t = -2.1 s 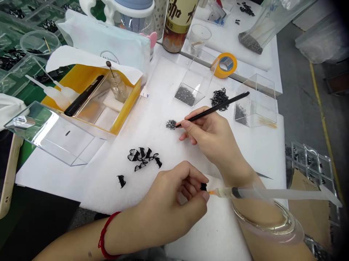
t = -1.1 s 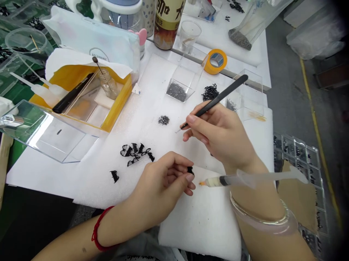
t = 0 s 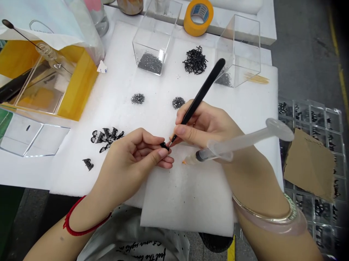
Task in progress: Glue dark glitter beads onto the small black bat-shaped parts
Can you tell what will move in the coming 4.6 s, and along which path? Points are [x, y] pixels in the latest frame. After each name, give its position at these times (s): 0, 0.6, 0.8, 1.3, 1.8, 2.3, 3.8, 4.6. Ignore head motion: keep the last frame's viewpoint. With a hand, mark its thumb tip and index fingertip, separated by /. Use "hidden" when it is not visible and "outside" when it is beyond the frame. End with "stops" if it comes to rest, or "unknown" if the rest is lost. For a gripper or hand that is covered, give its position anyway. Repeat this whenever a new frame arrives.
black tweezers: [197, 101] [198, 104] [198, 104] [198, 106] [207, 98] [207, 99] [238, 92] [234, 98]
small black bat-shaped part: [165, 146] [165, 148] [165, 147] [165, 149] [151, 153] [74, 164] stops
small black bat-shaped part: hidden hidden hidden hidden hidden hidden [167, 166] [161, 149]
left hand: [170, 148]/[162, 148] [171, 150]/[162, 150] [171, 150]/[163, 149] [170, 150]/[161, 149] [155, 155]/[148, 149] [65, 161]/[70, 153] [189, 169]/[174, 170] [172, 153]/[175, 148]
right hand: [172, 133]/[179, 125] [173, 128]/[181, 124] [172, 129]/[183, 125] [171, 132]/[179, 127] [184, 107]/[191, 111] [184, 103]/[188, 111] [199, 92]/[205, 96] [199, 98]/[203, 102]

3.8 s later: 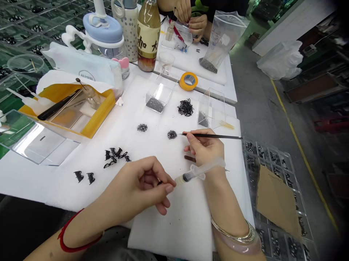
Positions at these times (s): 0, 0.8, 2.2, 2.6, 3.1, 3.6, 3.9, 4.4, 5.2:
black tweezers: [210, 136] [208, 139] [209, 133] [209, 133] [209, 133] [211, 133] [204, 139] [188, 146] [190, 146]
small black bat-shaped part: [161, 183] [158, 170] [161, 177] [161, 178] [162, 178] [161, 177] [159, 172] stops
left hand: [177, 187]/[166, 188] [166, 173]/[168, 170] [169, 183]/[168, 180] [169, 183]/[167, 179] [170, 185]/[168, 182] [169, 182]/[165, 179] [168, 175]/[161, 170] [167, 170]/[153, 171] [167, 172]/[154, 172]
right hand: [186, 131]/[191, 133] [187, 134]/[189, 137] [188, 129]/[191, 134] [187, 129]/[192, 134] [187, 129]/[191, 134] [190, 129]/[193, 134] [187, 138]/[190, 141] [170, 152]/[175, 154] [168, 155]/[175, 156]

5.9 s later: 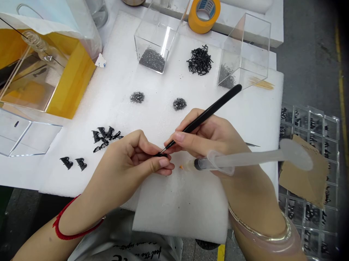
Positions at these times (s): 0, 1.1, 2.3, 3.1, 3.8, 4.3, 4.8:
black tweezers: [202, 118] [222, 83] [175, 75] [172, 74] [168, 74] [174, 70] [168, 71]
small black bat-shaped part: [161, 155] [165, 155] [170, 159] [170, 158] [167, 158] [168, 161] [169, 161]
left hand: [173, 158]/[155, 159] [174, 161]/[168, 153] [174, 164]/[178, 157] [174, 164]/[177, 156] [173, 165]/[169, 158] [174, 167]/[170, 160] [174, 169]/[170, 160]
right hand: [172, 132]/[182, 134] [170, 98]/[175, 99] [140, 88]/[147, 91] [136, 88]/[144, 91] [140, 94]/[147, 95] [141, 87]/[148, 89] [140, 92]/[145, 93]

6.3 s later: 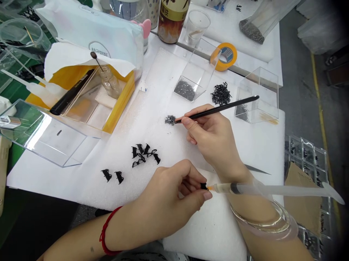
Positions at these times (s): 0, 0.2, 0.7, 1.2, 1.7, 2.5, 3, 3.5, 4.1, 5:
black tweezers: [216, 109] [215, 109] [214, 110] [206, 112] [207, 113] [232, 128] [246, 145] [242, 141] [244, 146] [243, 146]
small black bat-shaped part: [204, 186] [204, 186] [204, 186] [204, 186] [204, 186] [197, 173] [198, 174] stops
left hand: [213, 195]/[203, 186] [214, 196]/[204, 188] [213, 195]/[204, 187] [214, 194]/[205, 186] [214, 196]/[205, 187] [206, 178]/[194, 173] [208, 179]/[193, 176] [205, 178]/[192, 175] [208, 180]/[193, 176] [208, 181]/[195, 178]
right hand: [181, 118]/[187, 118] [181, 118]/[186, 118] [181, 118]/[185, 118] [176, 129]/[181, 127] [177, 128]/[181, 126] [211, 138]/[216, 137] [223, 163]/[225, 157] [211, 161]/[216, 157] [220, 162]/[221, 159] [219, 164]/[220, 159]

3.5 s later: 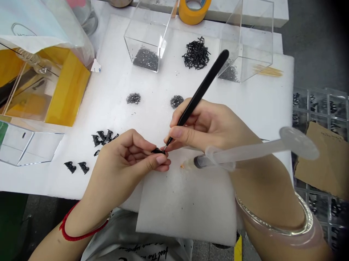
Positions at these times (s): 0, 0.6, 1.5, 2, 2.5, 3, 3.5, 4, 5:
black tweezers: [197, 99] [194, 103] [194, 103] [193, 105] [190, 104] [200, 96] [205, 89] [158, 81] [179, 77]
small black bat-shaped part: [159, 152] [159, 152] [160, 153] [160, 153] [161, 154] [73, 157] hidden hidden [76, 154]
small black bat-shaped part: hidden hidden hidden hidden hidden hidden hidden [99, 141] [151, 163]
left hand: [167, 153]/[152, 152] [169, 155]/[153, 154] [170, 155]/[154, 155] [170, 156]/[156, 155] [172, 157]/[156, 157] [72, 162]/[74, 150] [74, 148]/[76, 130] [96, 142]/[99, 141] [154, 161]/[154, 158]
right hand: [166, 133]/[171, 127] [166, 129]/[175, 127] [168, 132]/[176, 128] [165, 133]/[174, 131] [165, 132]/[176, 128] [171, 107]/[178, 114] [162, 105]/[170, 103] [128, 96]/[141, 101] [148, 96]/[162, 100]

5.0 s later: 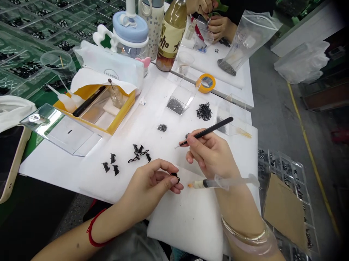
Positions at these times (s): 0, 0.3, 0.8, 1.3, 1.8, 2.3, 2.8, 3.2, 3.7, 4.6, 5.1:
black tweezers: [204, 132] [211, 152] [213, 157] [214, 158] [212, 157] [210, 157] [211, 157] [210, 156] [210, 156] [240, 150] [227, 145]
right hand: [185, 135]/[189, 138] [194, 156]/[198, 161] [190, 160]/[197, 163] [189, 161]/[196, 165] [189, 160]/[193, 162] [189, 160]/[194, 163] [187, 161]/[195, 163] [187, 160]/[198, 164] [188, 159]/[199, 163] [211, 145]/[215, 146] [200, 140]/[203, 141]

